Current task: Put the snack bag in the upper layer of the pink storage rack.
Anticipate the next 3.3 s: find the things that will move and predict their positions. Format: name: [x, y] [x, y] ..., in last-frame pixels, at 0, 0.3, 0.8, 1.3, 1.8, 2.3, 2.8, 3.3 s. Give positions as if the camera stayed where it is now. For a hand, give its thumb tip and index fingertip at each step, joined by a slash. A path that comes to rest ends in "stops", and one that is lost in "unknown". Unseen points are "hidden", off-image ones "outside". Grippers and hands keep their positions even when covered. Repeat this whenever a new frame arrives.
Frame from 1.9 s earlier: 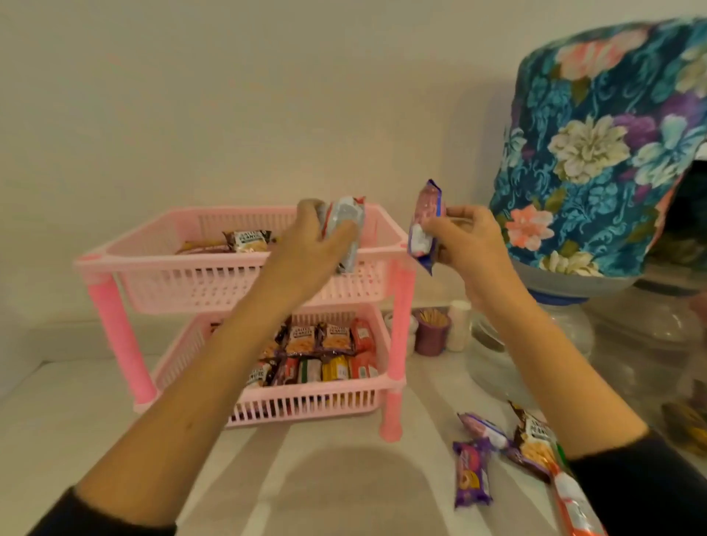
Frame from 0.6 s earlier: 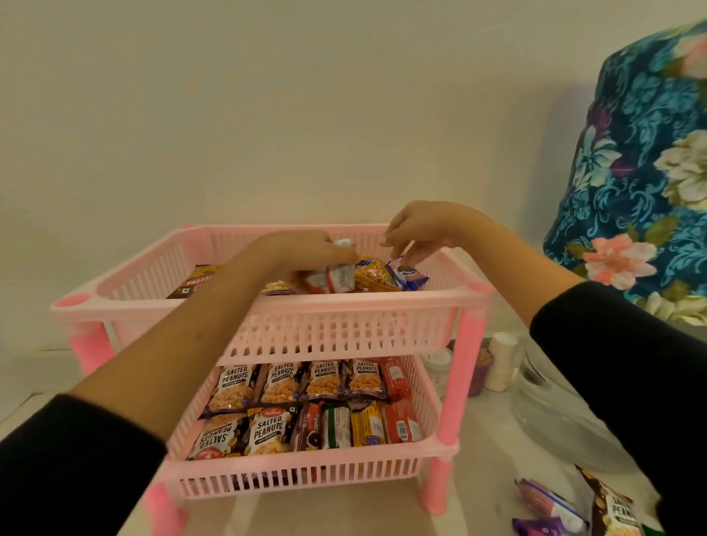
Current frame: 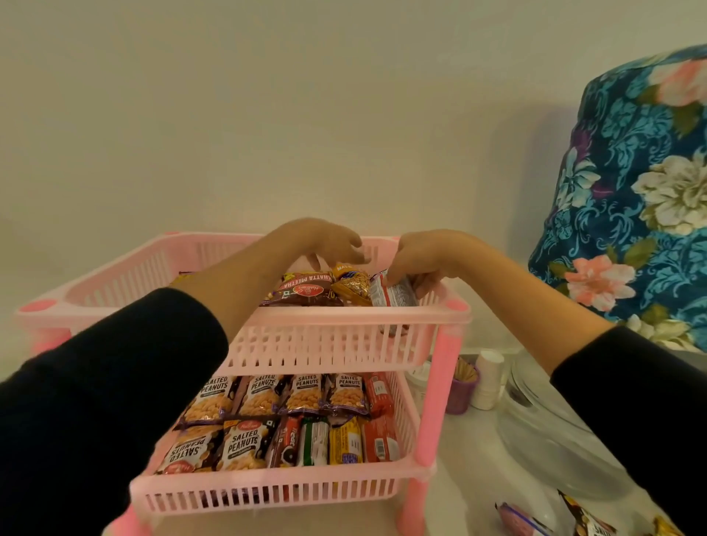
silver and red snack packet: [391, 296] [386, 292] [400, 333] hidden hidden hidden hidden hidden
left hand: [372, 265]/[361, 249] [365, 302]/[363, 276] [356, 294]/[362, 270] [415, 258]/[434, 246] outside/[545, 499] outside outside outside
right hand: [387, 286]/[392, 278] [399, 297]/[399, 293] [403, 310]/[380, 302] [451, 250]/[436, 236] [659, 489]/[642, 475] outside outside outside

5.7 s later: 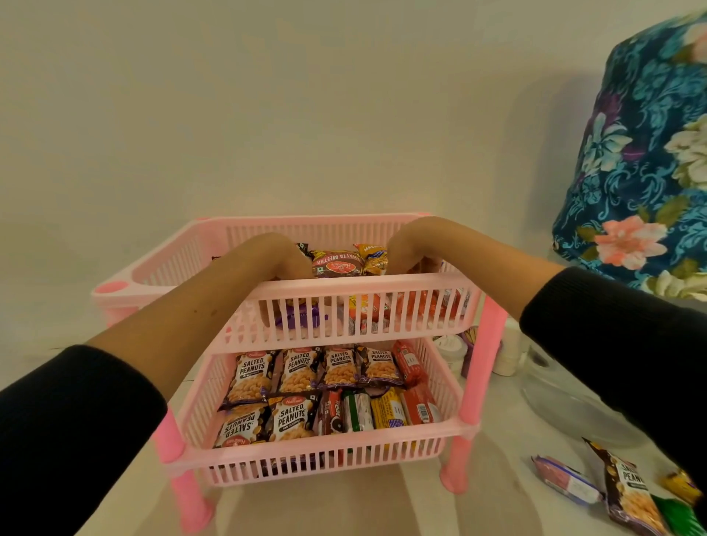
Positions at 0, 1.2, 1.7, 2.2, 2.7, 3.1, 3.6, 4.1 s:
purple snack packet: [298, 316] [335, 315] stops
orange snack packet: [407, 305] [426, 304] stops
salted peanuts bag with red logo: outside outside outside outside outside outside outside [235, 269]
salted peanuts bag: [631, 490] [631, 490] [631, 490] [631, 490] [631, 490] [631, 508] [595, 462] [562, 266]
left hand: [309, 290]/[301, 294] [333, 261]/[304, 248] [538, 364]/[548, 353] outside outside outside outside [237, 232]/[249, 232]
right hand: [392, 285]/[406, 282] [411, 254]/[406, 229] [639, 334]/[622, 318] outside outside [620, 475]/[628, 456] [599, 443]/[619, 444] [564, 228]/[584, 227]

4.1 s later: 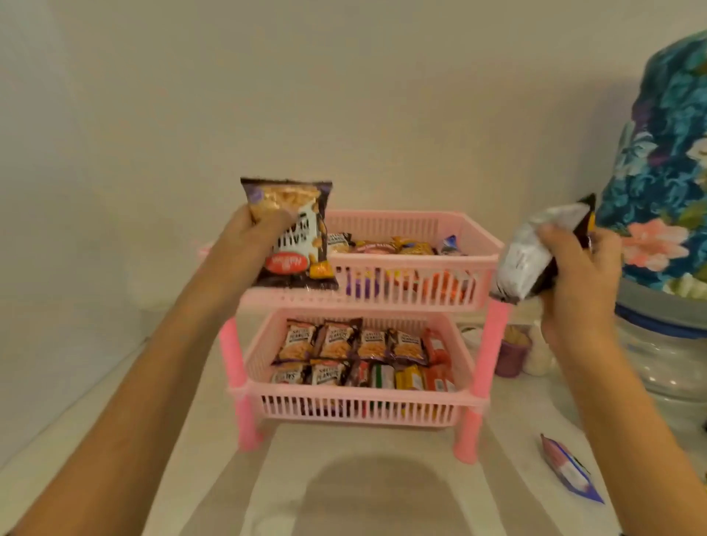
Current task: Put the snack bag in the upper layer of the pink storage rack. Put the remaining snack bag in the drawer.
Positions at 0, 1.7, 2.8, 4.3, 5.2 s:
salted peanuts bag with red logo: [289, 233] [270, 240] hidden hidden hidden
salted peanuts bag: [541, 250] [322, 241] hidden hidden hidden
left hand: [293, 209]/[300, 210] [285, 257]/[289, 245] outside unknown
right hand: [536, 217]/[559, 217] [316, 225]/[332, 222] outside outside unknown

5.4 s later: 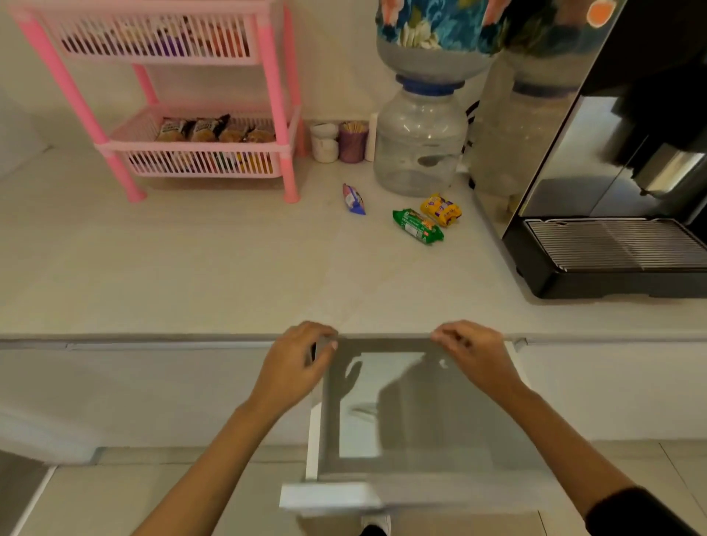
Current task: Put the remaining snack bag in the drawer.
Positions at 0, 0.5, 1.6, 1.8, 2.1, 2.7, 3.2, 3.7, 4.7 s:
blue and pink cookie packet: [353, 199] [354, 198] [380, 322] [380, 393] [369, 432] [355, 456] [351, 444] stops
green snack packet: [418, 225] [413, 221] [420, 323] [411, 386] [402, 423] [384, 439] [380, 413] stops
yellow snack packet: [441, 210] [441, 210] [441, 210] [441, 210] [441, 210] [441, 210] [441, 210] [433, 206] [396, 367]
left hand: [334, 332]/[339, 324] [361, 205]/[343, 201] [389, 323]/[385, 321] [390, 390]/[375, 375] [376, 423]/[375, 408] [360, 442]/[354, 428] [391, 364]/[380, 359] [349, 277]/[343, 263] [333, 302]/[328, 282]
right hand: [433, 326]/[432, 325] [414, 227]/[422, 215] [417, 336]/[420, 331] [405, 402]/[416, 384] [394, 433]/[400, 394] [372, 455]/[381, 442] [385, 382]/[391, 382] [425, 216]/[427, 203] [388, 387]/[382, 351]

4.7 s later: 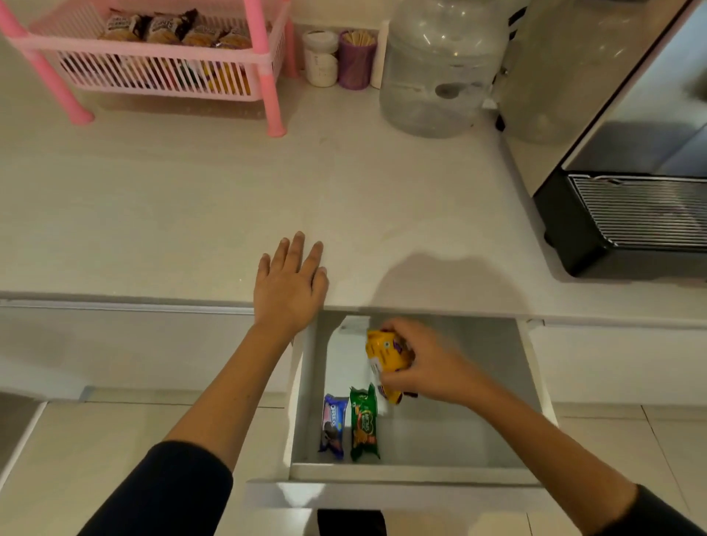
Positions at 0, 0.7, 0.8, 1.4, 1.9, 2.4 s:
yellow snack packet: [389, 359] [395, 424] [391, 427] [391, 427] [391, 427] hidden
white drawer: [418, 403] [418, 403] [418, 403] [417, 396] [414, 365] [413, 331]
left hand: [318, 269]/[314, 243] [314, 275]/[311, 250] [313, 277]/[310, 250] [386, 496]/[375, 472] [391, 421]/[376, 362] [370, 329]/[352, 276]
right hand: [378, 382]/[373, 336] [382, 427]/[393, 390] [384, 415]/[396, 380] [417, 459]/[433, 485] [391, 412]/[422, 347] [394, 330]/[402, 295]

